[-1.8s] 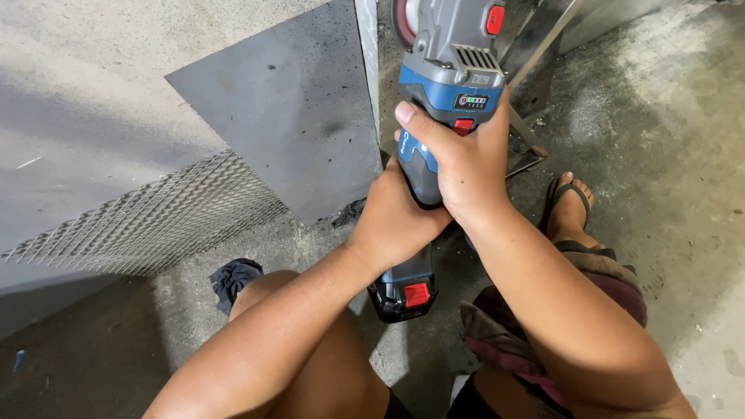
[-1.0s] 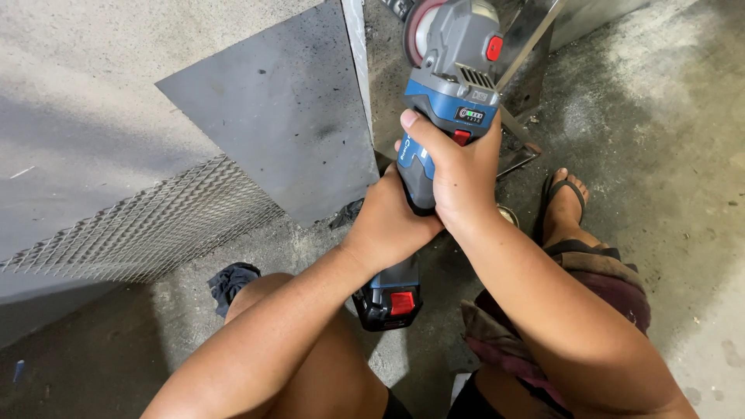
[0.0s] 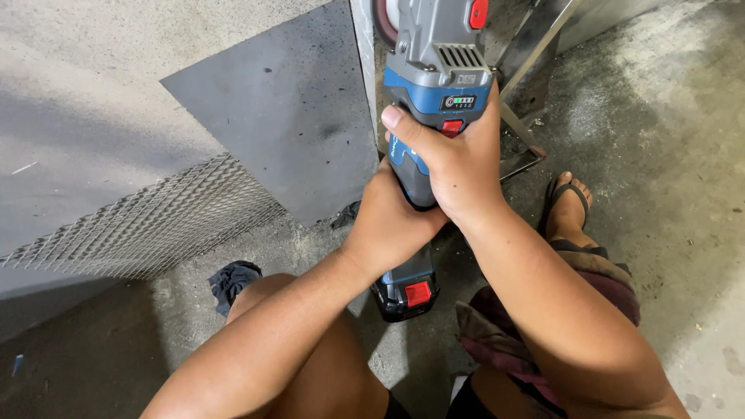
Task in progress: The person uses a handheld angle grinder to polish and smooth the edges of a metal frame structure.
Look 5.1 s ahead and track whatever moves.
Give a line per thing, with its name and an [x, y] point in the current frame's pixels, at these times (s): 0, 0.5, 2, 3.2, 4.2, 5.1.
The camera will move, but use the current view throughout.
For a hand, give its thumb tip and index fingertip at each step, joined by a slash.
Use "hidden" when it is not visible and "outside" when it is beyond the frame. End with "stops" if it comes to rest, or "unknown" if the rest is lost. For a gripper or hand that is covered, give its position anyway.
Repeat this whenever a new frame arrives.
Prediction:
blue and gray cordless angle grinder: [416, 157] [424, 164] [426, 173] [421, 171] stops
left hand: [447, 209]/[425, 166] [451, 216]/[432, 177] [455, 218]/[418, 178] [460, 216]/[419, 176] [455, 220]/[420, 184] [450, 221]/[416, 182]
right hand: [395, 121]/[430, 72] [406, 128]/[445, 88] [413, 123]/[455, 106] [405, 120]/[450, 99] [399, 130]/[443, 106] [411, 126]/[455, 109]

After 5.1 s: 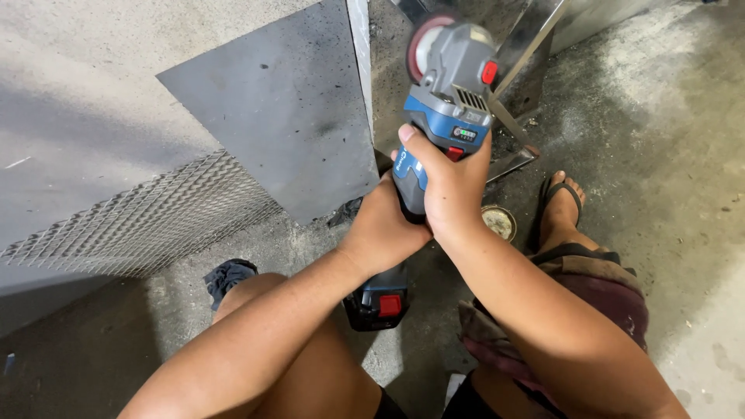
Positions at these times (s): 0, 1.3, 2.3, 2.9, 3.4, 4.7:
blue and gray cordless angle grinder: [414, 176] [407, 164] stops
left hand: [444, 221]/[410, 182] [446, 210]/[427, 170] [444, 204]/[425, 164] [444, 203]/[421, 164] [439, 209]/[422, 170] [443, 207]/[424, 171]
right hand: [406, 127]/[449, 109] [381, 130]/[432, 74] [377, 133]/[428, 69] [372, 131]/[423, 70] [383, 128]/[429, 80] [383, 130]/[428, 75]

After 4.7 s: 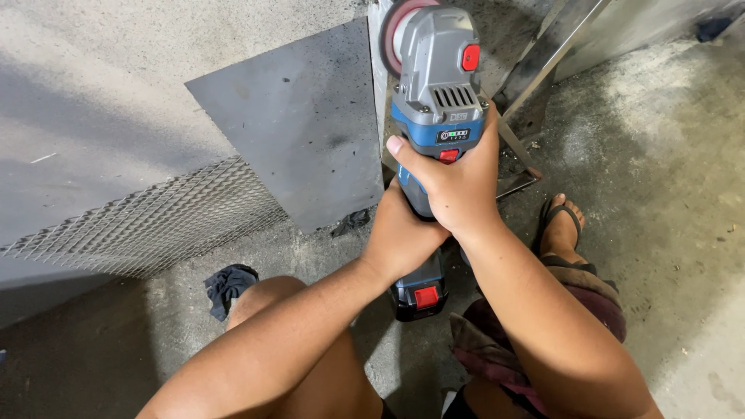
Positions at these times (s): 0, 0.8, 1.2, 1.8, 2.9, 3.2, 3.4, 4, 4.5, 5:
blue and gray cordless angle grinder: [418, 177] [422, 181] [429, 185] [433, 191] [435, 188] [434, 190] [432, 186] [435, 189] [435, 185] [439, 179]
left hand: [452, 221]/[435, 186] [455, 225]/[440, 191] [472, 230]/[444, 197] [472, 238]/[442, 203] [472, 239]/[443, 203] [459, 236]/[434, 203] [458, 233]/[432, 201] [457, 235]/[430, 203] [463, 227]/[435, 196] [464, 222]/[439, 193]
right hand: [402, 145]/[446, 98] [409, 149]/[455, 98] [413, 145]/[464, 112] [419, 147]/[464, 131] [422, 143]/[466, 127] [426, 146]/[468, 132] [424, 142]/[467, 128] [428, 145]/[468, 132] [424, 140]/[466, 124] [424, 132]/[467, 112]

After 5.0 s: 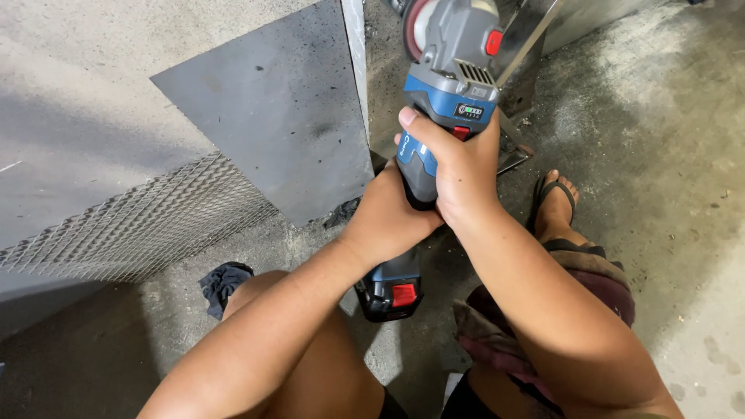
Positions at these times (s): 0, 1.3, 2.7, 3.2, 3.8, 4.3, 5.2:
blue and gray cordless angle grinder: [420, 161] [411, 151] [404, 153] [412, 163] stops
left hand: [449, 204]/[422, 176] [434, 200]/[410, 162] [431, 201]/[402, 158] [423, 212]/[400, 179] [422, 214]/[397, 177] [417, 218]/[400, 187] [424, 215]/[405, 180]
right hand: [400, 111]/[445, 88] [394, 100]/[426, 59] [380, 109]/[409, 72] [393, 114]/[429, 89] [398, 110]/[438, 95] [402, 112]/[443, 101] [392, 112]/[437, 91]

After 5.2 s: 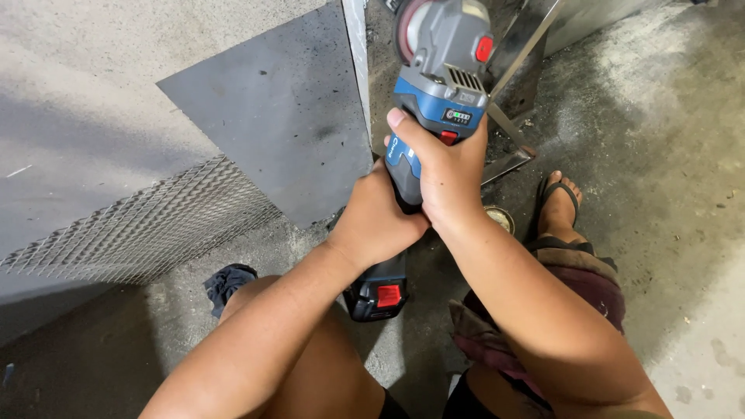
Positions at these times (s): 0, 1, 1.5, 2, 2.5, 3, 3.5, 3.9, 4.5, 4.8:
blue and gray cordless angle grinder: [409, 161] [404, 158] [403, 164] [399, 148] [396, 152] [389, 150] [392, 150] [391, 156] [388, 158] [394, 160]
left hand: [423, 211]/[405, 177] [426, 209]/[408, 169] [418, 209]/[402, 183] [423, 197]/[398, 152] [421, 200]/[400, 153] [417, 198]/[397, 155] [415, 202]/[394, 158] [416, 202]/[394, 160] [421, 195]/[390, 157] [412, 207]/[388, 167]
right hand: [391, 110]/[436, 90] [388, 120]/[422, 86] [387, 111]/[433, 95] [377, 105]/[411, 63] [374, 112]/[410, 68] [368, 114]/[406, 68] [371, 112]/[407, 74] [370, 116]/[409, 70] [345, 111]/[403, 69] [364, 108]/[416, 84]

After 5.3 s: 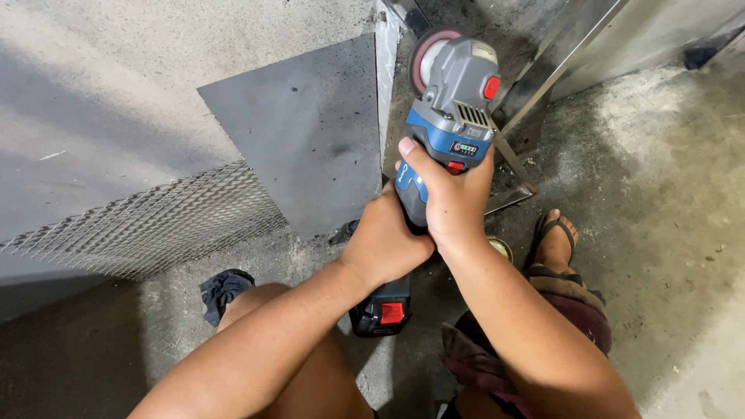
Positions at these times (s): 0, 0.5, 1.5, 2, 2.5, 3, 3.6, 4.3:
left hand: [428, 230]/[408, 192] [441, 214]/[421, 187] [444, 239]/[420, 200] [440, 238]/[420, 207] [438, 234]/[420, 207] [438, 233]/[418, 202] stops
right hand: [402, 140]/[445, 122] [389, 131]/[434, 107] [411, 147]/[451, 132] [418, 147]/[457, 135] [417, 144]/[457, 132] [417, 141]/[459, 126] stops

